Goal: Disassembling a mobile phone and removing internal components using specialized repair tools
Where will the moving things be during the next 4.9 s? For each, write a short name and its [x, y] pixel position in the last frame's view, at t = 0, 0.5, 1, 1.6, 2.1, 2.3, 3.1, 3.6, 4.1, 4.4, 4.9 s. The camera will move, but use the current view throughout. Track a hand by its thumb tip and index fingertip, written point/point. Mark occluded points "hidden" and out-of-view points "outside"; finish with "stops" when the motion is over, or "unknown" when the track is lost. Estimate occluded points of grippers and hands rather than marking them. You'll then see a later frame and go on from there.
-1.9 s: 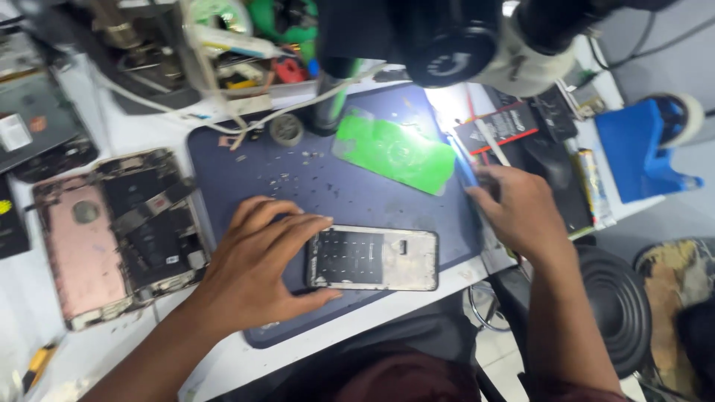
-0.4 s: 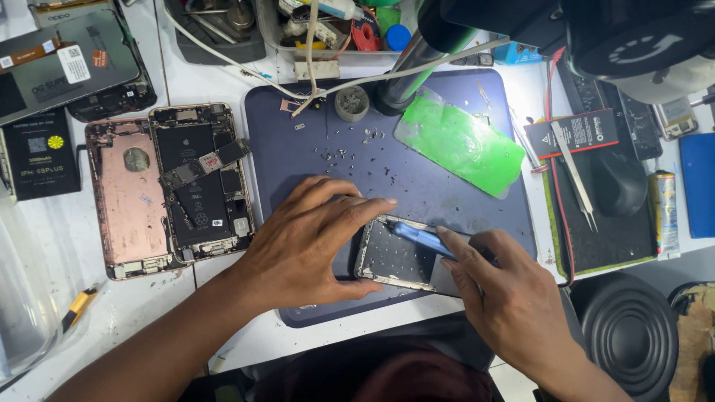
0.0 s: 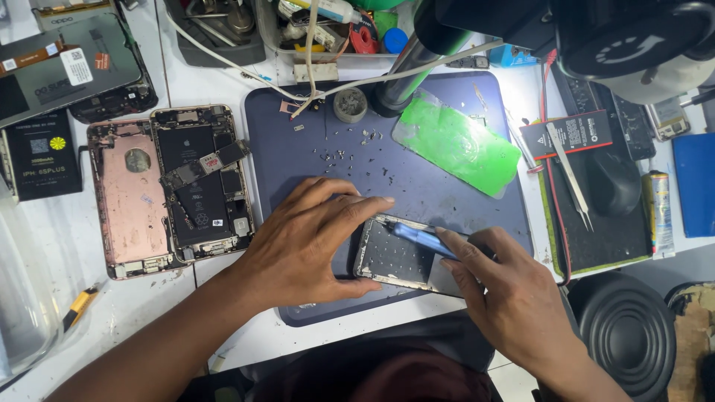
silver and black phone frame: [416, 257] [419, 251] [423, 251] [421, 251] [423, 251] [423, 251] [427, 251] [427, 253] [427, 251] [441, 258] [392, 204]
blue-handled pry tool: [445, 248] [460, 265] [429, 264] [428, 263] [427, 263] [429, 263] [459, 269] [494, 262] [496, 254] [536, 252] [546, 260]
left hand: [375, 286]/[389, 202] [385, 296]/[384, 202] [390, 291]/[366, 235] [391, 290]/[368, 235] [390, 289]/[368, 234] [390, 289]/[369, 234] [389, 259]/[374, 239] [357, 242]/[357, 247] [381, 171]/[379, 156] [432, 283]/[425, 238] [395, 227]/[380, 216]
right hand: [450, 265]/[439, 230] [464, 287]/[440, 216] [421, 275]/[400, 227] [419, 274]/[395, 227] [418, 273]/[393, 227] [418, 272]/[396, 223] [441, 271]/[422, 222] [471, 260]/[451, 208] [485, 254]/[464, 212] [535, 257]/[515, 202] [527, 266]/[516, 248]

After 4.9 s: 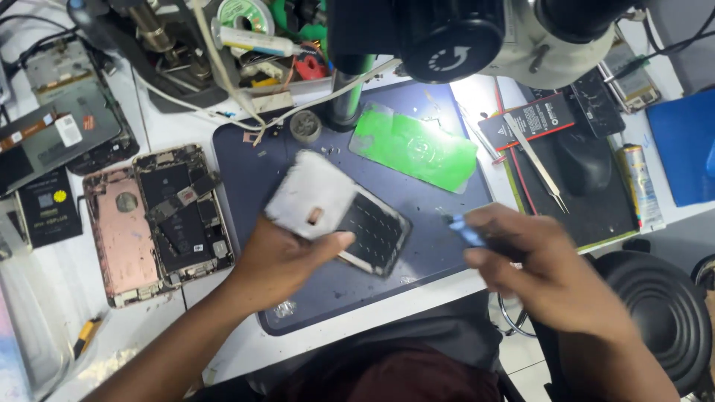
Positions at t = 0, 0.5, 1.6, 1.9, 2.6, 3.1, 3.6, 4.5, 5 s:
silver and black phone frame: [337, 213] [321, 231] [319, 231] [320, 232] [323, 232] [326, 234] [314, 255] [323, 268] [328, 263]
blue-handled pry tool: [486, 248] [424, 227] [428, 224] [430, 225] [430, 226] [492, 193] [569, 160] [562, 162] [549, 180]
left hand: [348, 234]/[333, 225] [333, 239]/[332, 225] [329, 237]/[325, 225] [330, 237]/[325, 227] [335, 239]/[331, 233] [342, 245]/[327, 247] [307, 280]/[285, 262] [316, 273]/[250, 287] [364, 293]/[333, 230]
right hand: [468, 257]/[458, 240] [417, 245]/[399, 205] [420, 244]/[405, 208] [419, 243]/[404, 208] [417, 243]/[403, 208] [479, 213]/[468, 190] [558, 157]/[581, 157] [553, 159]/[574, 163] [541, 178]/[562, 167]

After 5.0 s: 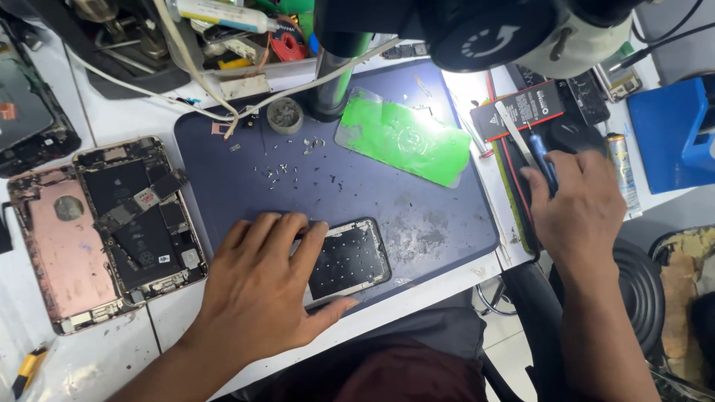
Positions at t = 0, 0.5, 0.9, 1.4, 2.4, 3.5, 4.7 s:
silver and black phone frame: [315, 269] [317, 281] [319, 280] [316, 284] [315, 289] [315, 288] [318, 284]
metal tweezers: [523, 147] [522, 157] [561, 267] [449, 293] [425, 315] [402, 299] [412, 180]
left hand: [355, 298]/[319, 231] [357, 310]/[320, 232] [353, 311]/[323, 231] [350, 310]/[324, 230] [352, 309]/[325, 231] [352, 311]/[323, 228] [352, 315]/[322, 227]
right hand: [529, 168]/[551, 157] [542, 181]/[553, 185] [497, 251]/[505, 243] [404, 250]/[401, 246] [377, 259]/[379, 256] [363, 243]/[364, 241] [358, 221]/[359, 216]

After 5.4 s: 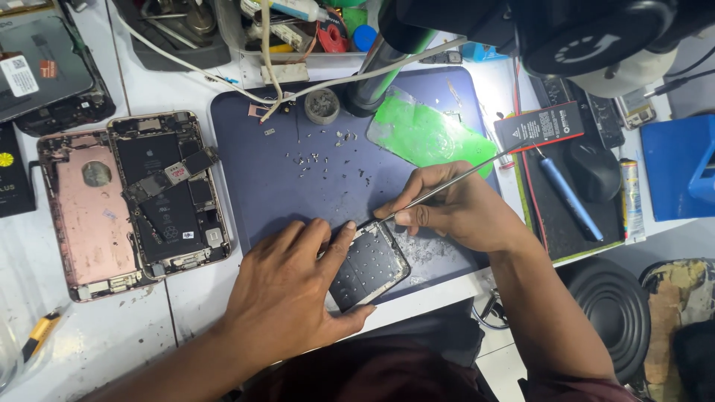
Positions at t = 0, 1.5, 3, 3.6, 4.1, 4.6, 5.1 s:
metal tweezers: [452, 182] [424, 170] [424, 170] [424, 170] [423, 168] [431, 196] [461, 267]
left hand: [371, 311]/[350, 224] [377, 306]/[350, 226] [379, 309]/[349, 226] [379, 308]/[348, 227] [379, 308]/[349, 225] [391, 298]/[359, 227] [352, 260]/[360, 259]
right hand: [392, 221]/[393, 216] [395, 235]/[406, 242] [382, 224]/[393, 226] [433, 197]/[433, 210] [419, 202]/[443, 191] [418, 236]/[417, 232] [392, 276]/[390, 261]

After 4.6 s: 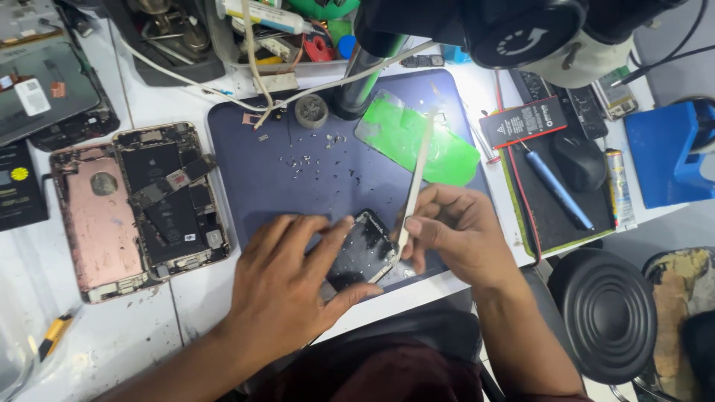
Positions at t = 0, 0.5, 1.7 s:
metal tweezers: [416, 188] [445, 251] [421, 254]
left hand: [383, 287]/[350, 220] [344, 251]/[352, 250] [355, 245]/[341, 222]
right hand: [406, 226]/[406, 223] [382, 264]/[380, 251] [373, 231]/[373, 219]

